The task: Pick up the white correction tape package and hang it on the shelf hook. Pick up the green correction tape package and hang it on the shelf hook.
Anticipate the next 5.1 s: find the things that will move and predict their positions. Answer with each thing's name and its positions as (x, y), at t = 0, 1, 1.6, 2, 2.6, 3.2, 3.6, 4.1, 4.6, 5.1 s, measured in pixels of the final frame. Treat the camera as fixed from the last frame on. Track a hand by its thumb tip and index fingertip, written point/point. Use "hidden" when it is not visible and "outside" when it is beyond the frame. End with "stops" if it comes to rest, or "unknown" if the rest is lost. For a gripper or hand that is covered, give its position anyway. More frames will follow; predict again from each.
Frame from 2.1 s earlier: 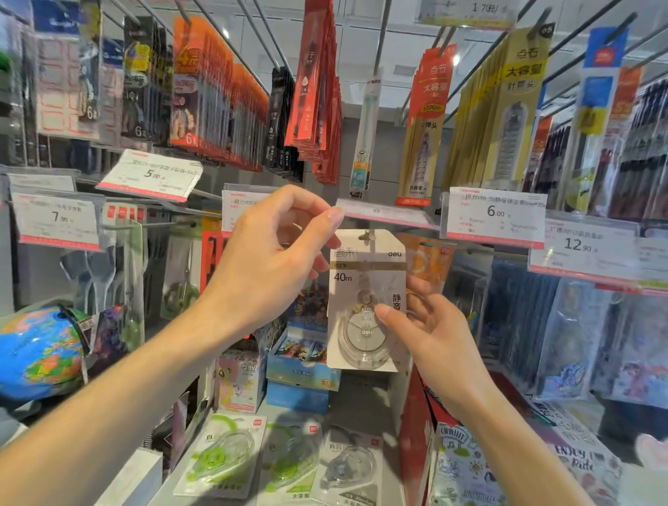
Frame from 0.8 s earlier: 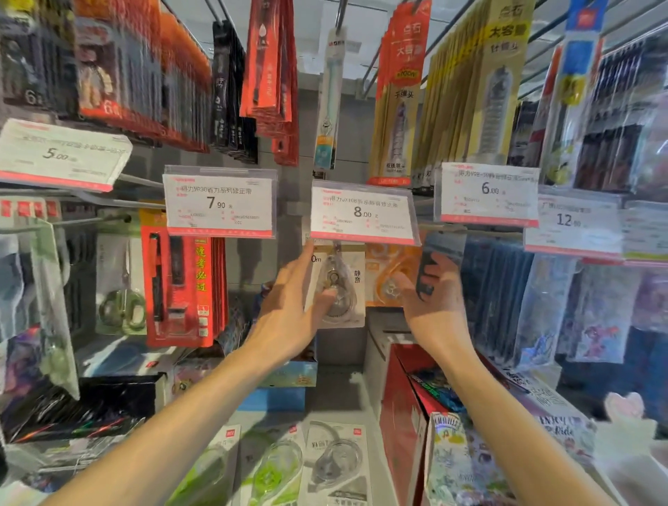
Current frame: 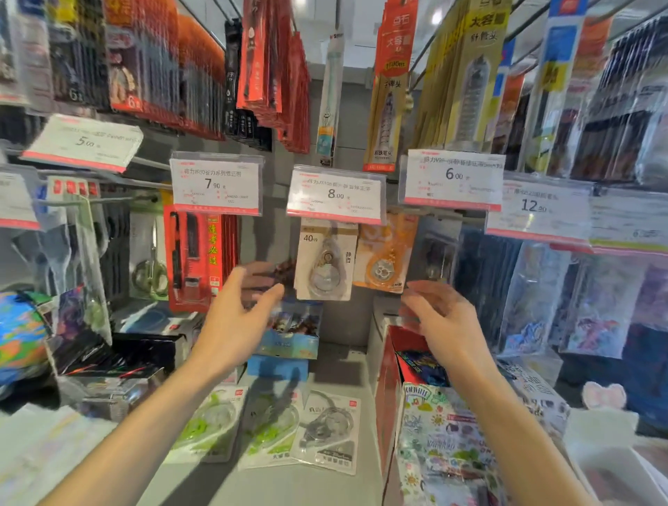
green correction tape package: (207, 424) (207, 424) (214, 423) (216, 407) (245, 383) (194, 387) (166, 378) (163, 375) (184, 340) (154, 289)
green correction tape package: (271, 428) (271, 428) (252, 427) (237, 430) (237, 430) (247, 431) (220, 433) (212, 407) (215, 371) (229, 315)
left hand: (278, 283)/(272, 263) (148, 394)/(157, 375) (225, 425)/(226, 398) (230, 407)/(235, 365) (236, 388)/(235, 349) (197, 389)/(199, 344) (171, 381)/(170, 332) (169, 376)/(170, 330) (190, 347)/(187, 293) (162, 298)/(142, 228)
right hand: (407, 289)/(406, 286) (247, 422)/(236, 423) (263, 420)/(281, 414) (262, 395)/(271, 390) (279, 371)/(278, 365) (239, 428)/(287, 420) (220, 441)/(264, 421) (232, 415)/(263, 396) (287, 366)/(308, 350) (319, 308)/(334, 291)

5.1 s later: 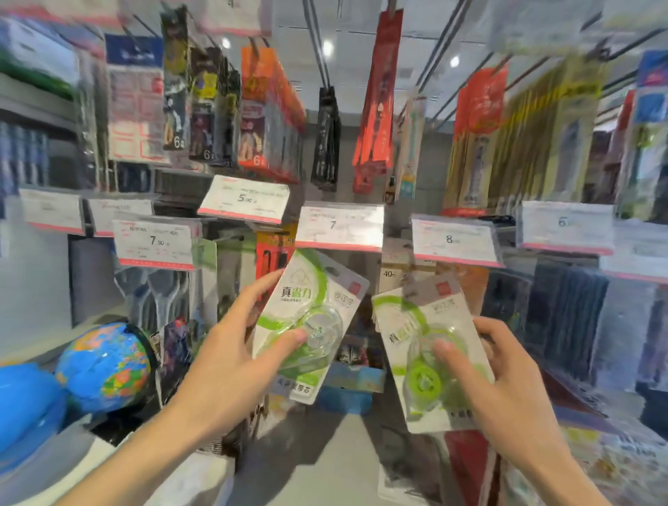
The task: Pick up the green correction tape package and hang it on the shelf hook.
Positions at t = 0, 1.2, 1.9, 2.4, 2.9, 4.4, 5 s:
green correction tape package: (308, 326) (278, 294) (271, 310) (294, 323) (363, 333) (347, 290) (346, 296)
green correction tape package: (433, 353) (353, 289) (327, 281) (325, 276) (325, 276) hidden hidden
7.90 price tag: (340, 226) (340, 226) (340, 226) (340, 226) (340, 226) (345, 213) (341, 232)
left hand: (307, 333)/(289, 271) (272, 311)/(261, 242) (267, 312)/(257, 282) (288, 319)/(280, 299) (309, 309)/(309, 273) (308, 220)/(313, 202) (297, 303)/(298, 290)
right hand: (444, 344)/(451, 327) (367, 278)/(384, 262) (349, 272)/(360, 269) (359, 321)/(363, 313) (388, 336)/(394, 317) (359, 276)/(376, 251) (368, 283)/(380, 257)

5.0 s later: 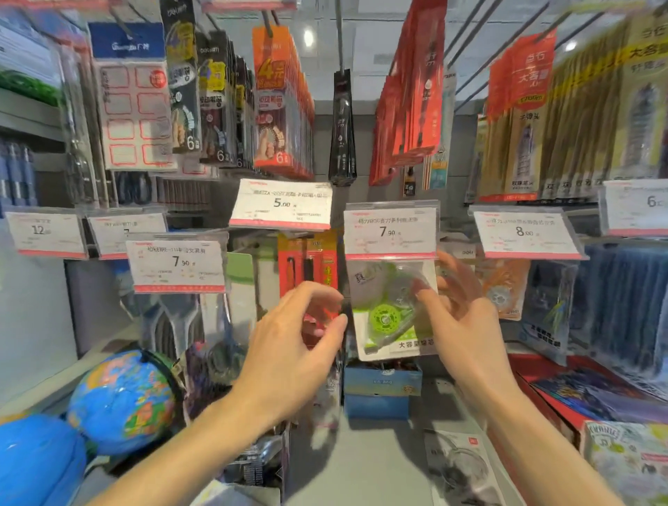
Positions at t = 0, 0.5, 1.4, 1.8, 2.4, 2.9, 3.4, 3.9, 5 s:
green correction tape package: (392, 303) (375, 292) (377, 286) (372, 269) stops
gray correction tape package: (463, 469) (463, 469) (463, 469) (463, 469) (460, 472) (462, 474) (461, 473) (465, 449) (457, 348)
left hand: (344, 317)/(344, 302) (363, 298)/(332, 240) (359, 316)/(343, 279) (354, 392)/(356, 377) (424, 451)/(423, 440) (450, 430)/(451, 427) (451, 430)/(452, 426) (460, 402)/(466, 390) (416, 330)/(394, 302)
right hand: (416, 285)/(431, 257) (402, 304)/(421, 265) (415, 303)/(415, 289) (471, 386)/(463, 376) (461, 481)/(472, 463) (449, 475)/(464, 458) (452, 482)/(468, 450) (464, 467)/(473, 426) (480, 354)/(480, 328)

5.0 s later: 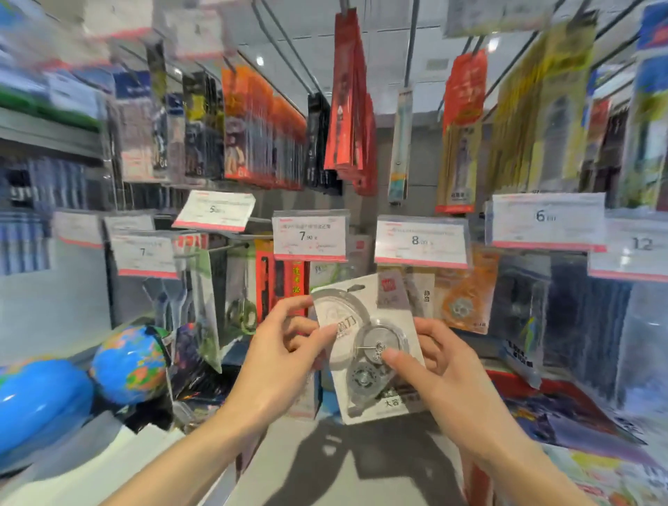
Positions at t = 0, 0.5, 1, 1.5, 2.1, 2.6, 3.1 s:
gray correction tape package: (369, 345) (365, 337) (340, 318) (326, 291) (327, 296) (335, 287) (336, 287)
7.90 price tag: (310, 236) (310, 236) (304, 222) (303, 214) (319, 234) stops
left hand: (333, 325)/(318, 299) (295, 287)/(285, 265) (274, 275)/(263, 237) (277, 268)/(267, 221) (296, 301)/(282, 265) (328, 285)/(307, 251) (335, 305)/(315, 259)
right hand: (386, 353)/(393, 329) (376, 347)/(387, 327) (352, 327)/(364, 313) (334, 293)/(352, 270) (339, 291)/(367, 256) (341, 282)/(373, 252) (400, 307)/(415, 279)

